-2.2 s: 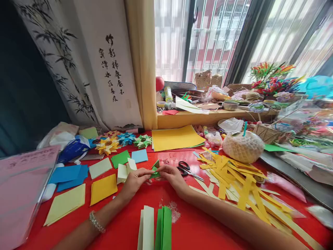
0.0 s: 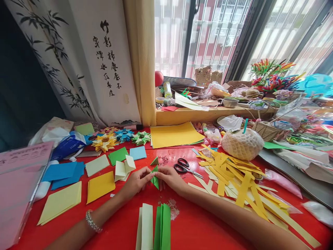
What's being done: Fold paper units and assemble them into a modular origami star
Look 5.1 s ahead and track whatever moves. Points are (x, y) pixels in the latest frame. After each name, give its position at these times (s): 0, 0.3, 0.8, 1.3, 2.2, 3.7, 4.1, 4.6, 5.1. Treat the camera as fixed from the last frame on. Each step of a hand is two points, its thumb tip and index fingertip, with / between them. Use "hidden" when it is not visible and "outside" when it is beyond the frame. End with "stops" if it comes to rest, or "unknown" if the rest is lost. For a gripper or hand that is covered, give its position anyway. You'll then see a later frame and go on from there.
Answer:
green folded paper unit: (155, 178) (152, 171) (151, 178) (151, 175) (151, 173) (151, 172) (150, 177) (150, 177) (151, 173)
left hand: (154, 174)/(151, 181) (152, 171)/(147, 179) (152, 170)/(148, 181) (155, 179)/(159, 170) (152, 173)/(153, 175) (150, 170)/(153, 169) (150, 172)/(151, 177) (151, 171)/(149, 178) (150, 170)/(151, 174)
right hand: (155, 172)/(158, 180) (152, 176)/(154, 181) (153, 179)/(150, 185) (155, 175)/(153, 183) (153, 176)/(153, 184) (155, 171)/(155, 179) (153, 175)/(154, 182) (151, 177)/(155, 185) (152, 178)/(154, 187)

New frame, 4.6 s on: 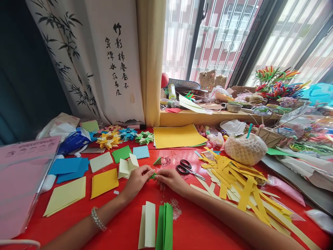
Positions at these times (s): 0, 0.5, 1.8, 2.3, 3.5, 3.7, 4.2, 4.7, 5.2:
green folded paper unit: (153, 176) (155, 172) (153, 162) stops
cream origami paper: (124, 168) (124, 168) hidden (147, 167) (156, 176) (156, 177) (160, 176) stops
left hand: (155, 170)/(153, 177) (154, 168)/(154, 173) (134, 165)/(144, 154) (143, 165)/(144, 163) (150, 168)/(151, 170) (149, 168)/(149, 168) (153, 175)/(158, 172) (154, 176)/(157, 168) (153, 175)/(158, 165)
right hand: (155, 176)/(158, 184) (155, 177)/(157, 186) (161, 165)/(164, 178) (159, 170)/(155, 179) (160, 168)/(153, 170) (160, 170)/(153, 170) (162, 165)/(155, 167) (163, 164)/(157, 168) (162, 166)/(158, 168)

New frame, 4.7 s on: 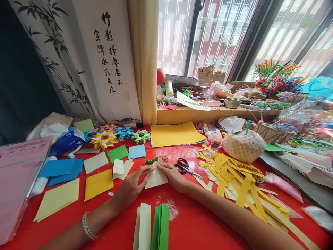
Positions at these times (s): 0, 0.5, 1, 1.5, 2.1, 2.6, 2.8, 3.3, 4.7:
cream origami paper: (156, 177) (156, 176) (155, 176) (153, 181) (155, 175) (154, 178) (153, 180) (153, 182) (152, 190)
left hand: (149, 177)/(152, 169) (148, 176)/(154, 166) (147, 171)/(148, 159) (148, 170)/(150, 174) (150, 173)/(151, 172) (148, 170)/(149, 175) (147, 169)/(150, 172) (146, 168)/(149, 175) (149, 175)/(150, 180)
right hand: (158, 164)/(153, 168) (158, 166)/(154, 169) (155, 173)/(151, 165) (153, 179)/(149, 166) (155, 172)/(154, 162) (156, 169)/(152, 164) (157, 169)/(150, 165) (159, 171)/(150, 169) (151, 178)/(153, 184)

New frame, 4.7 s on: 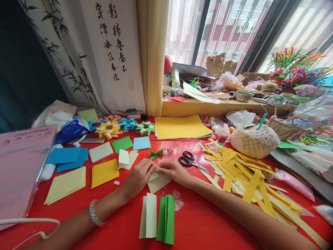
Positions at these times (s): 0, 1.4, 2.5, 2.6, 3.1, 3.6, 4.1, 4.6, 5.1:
cream origami paper: (158, 181) (162, 161) (159, 169) (159, 169) (159, 171) (158, 173) (158, 170) (161, 157) (160, 160)
left hand: (155, 166)/(156, 171) (156, 162)/(153, 159) (153, 160)/(155, 168) (153, 161)/(155, 168) (153, 161)/(154, 168) (154, 160)/(154, 168) (152, 158)/(149, 170) (154, 161)/(153, 163) (158, 169)/(155, 171)
right hand: (157, 170)/(158, 175) (159, 164)/(158, 169) (162, 162)/(156, 158) (163, 162)/(156, 159) (163, 164)/(155, 162) (162, 166)/(154, 164) (162, 163)/(155, 161) (162, 160)/(158, 164) (161, 162)/(159, 166)

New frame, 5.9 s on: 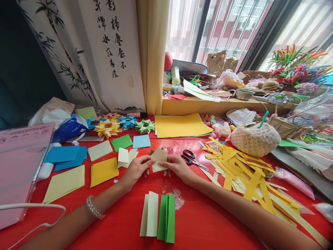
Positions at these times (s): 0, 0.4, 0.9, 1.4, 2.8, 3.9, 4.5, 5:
cream origami paper: (159, 160) (156, 158) (158, 160) (157, 160) (160, 168) (159, 162) stops
left hand: (155, 159)/(154, 164) (153, 157)/(150, 164) (154, 158)/(152, 167) (153, 158)/(155, 154) (154, 162)/(158, 163) (155, 160)/(156, 159) (151, 158)/(152, 161) (158, 164)/(154, 165)
right hand: (160, 163)/(159, 166) (160, 162)/(156, 164) (161, 161)/(158, 168) (163, 158)/(159, 164) (164, 159)/(160, 157) (163, 161)/(158, 159) (166, 159)/(161, 159) (164, 160)/(163, 164)

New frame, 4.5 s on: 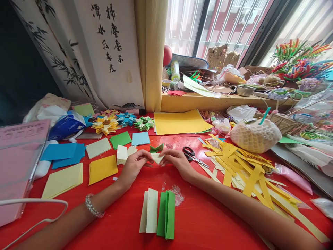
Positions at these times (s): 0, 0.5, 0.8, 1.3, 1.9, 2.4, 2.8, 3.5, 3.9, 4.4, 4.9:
cream origami paper: (157, 158) (157, 160) (159, 161) (159, 162) (159, 162) (157, 155) (155, 163) (155, 173) (157, 174) (154, 160) (154, 157)
left hand: (150, 155)/(152, 158) (157, 161)/(153, 162) (158, 161)/(154, 163) (158, 163)/(156, 165) (157, 161)/(157, 159) (156, 160)/(156, 160) (158, 161)/(156, 164) (156, 161)/(154, 165) (157, 162)/(155, 167) (152, 155)/(152, 153) (149, 159)/(159, 158)
right hand: (165, 156)/(161, 157) (163, 157)/(162, 161) (164, 156)/(161, 158) (162, 157)/(157, 157) (162, 156)/(160, 156) (160, 159)/(161, 166) (160, 165)/(164, 171) (161, 171)/(167, 175) (163, 171)/(169, 174) (159, 162)/(163, 169) (160, 161)/(158, 151)

